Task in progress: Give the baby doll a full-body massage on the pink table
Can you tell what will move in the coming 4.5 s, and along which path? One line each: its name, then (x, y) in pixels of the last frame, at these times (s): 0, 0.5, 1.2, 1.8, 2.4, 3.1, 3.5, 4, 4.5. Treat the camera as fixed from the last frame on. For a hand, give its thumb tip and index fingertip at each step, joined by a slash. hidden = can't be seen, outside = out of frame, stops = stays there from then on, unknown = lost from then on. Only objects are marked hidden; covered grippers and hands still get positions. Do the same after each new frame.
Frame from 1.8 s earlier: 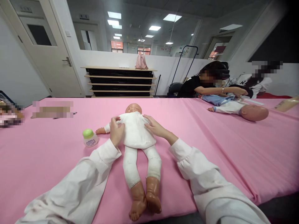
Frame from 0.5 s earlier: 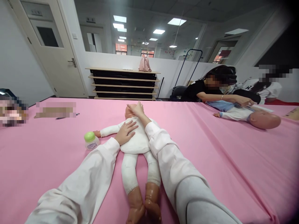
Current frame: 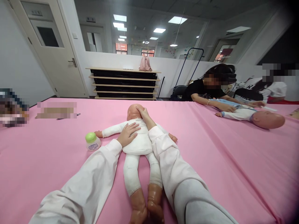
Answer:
small bottle with green cap: (93, 141) (93, 141) (93, 141) (93, 141) (111, 144) (103, 140) (100, 141) stops
left hand: (137, 133)/(141, 128) (133, 127)/(134, 120) (122, 128)/(118, 123) (99, 138)/(91, 127) (111, 145)/(112, 136) (108, 142)/(96, 129) (121, 161)/(125, 150) (130, 176)/(134, 152) (130, 155)/(135, 143)

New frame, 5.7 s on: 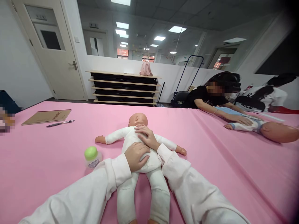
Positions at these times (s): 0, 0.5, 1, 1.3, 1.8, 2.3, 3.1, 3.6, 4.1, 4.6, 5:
left hand: (149, 156)/(151, 153) (151, 164)/(160, 163) (145, 160)/(150, 162) (147, 166)/(157, 167) (145, 161)/(146, 165) (146, 161)/(154, 160) (144, 159)/(152, 158) (147, 167)/(159, 165) (146, 164)/(152, 166) (147, 162)/(156, 159) (147, 168)/(156, 169)
right hand: (138, 134)/(135, 132) (133, 143)/(127, 141) (136, 139)/(133, 140) (135, 144)/(125, 143) (141, 139)/(135, 141) (135, 137)/(130, 134) (137, 134)/(133, 132) (131, 145)/(125, 143) (133, 139)/(131, 139) (133, 137)/(129, 132) (131, 145)/(127, 143)

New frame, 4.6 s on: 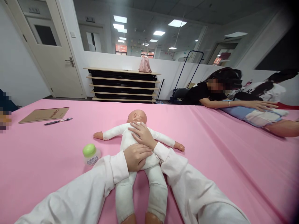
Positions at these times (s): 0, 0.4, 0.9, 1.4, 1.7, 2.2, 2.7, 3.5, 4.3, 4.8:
left hand: (145, 158)/(154, 155) (146, 164)/(155, 165) (142, 155)/(149, 154) (149, 163)/(156, 158) (142, 152)/(145, 153) (149, 164)/(155, 160) (145, 161)/(147, 161) (146, 162)/(151, 161) (146, 162)/(151, 162) (147, 156)/(152, 153)
right hand: (132, 134)/(127, 129) (129, 141)/(125, 140) (135, 131)/(131, 128) (132, 137)/(126, 134) (143, 127)/(137, 129) (130, 142)/(124, 139) (139, 136)/(134, 140) (142, 132)/(136, 136) (138, 138)/(131, 141) (136, 130)/(129, 128)

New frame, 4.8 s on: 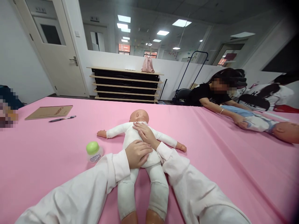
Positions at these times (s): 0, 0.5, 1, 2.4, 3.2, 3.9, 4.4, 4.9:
left hand: (149, 155)/(154, 153) (143, 132)/(145, 125) (136, 131)/(124, 125) (129, 133)/(131, 124) (130, 133)/(131, 125) (117, 129)/(115, 121) (118, 131)/(120, 128) (124, 132)/(125, 126)
right hand: (138, 130)/(131, 127) (142, 130)/(139, 122) (150, 133)/(153, 128) (149, 138)/(146, 128) (148, 136)/(144, 129) (154, 134)/(154, 125) (155, 133)/(156, 131) (151, 135)/(149, 127)

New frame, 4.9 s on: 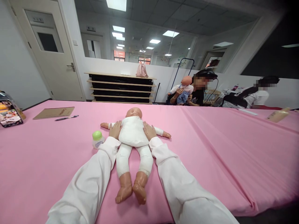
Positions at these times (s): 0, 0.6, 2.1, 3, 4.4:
left hand: (122, 126)/(122, 121) (116, 126)/(117, 121) (126, 158)/(131, 156) (147, 143)/(146, 141) (141, 137)/(144, 134)
right hand: (144, 127)/(142, 122) (148, 127)/(149, 123) (142, 160)/(135, 153) (120, 129)/(117, 130) unknown

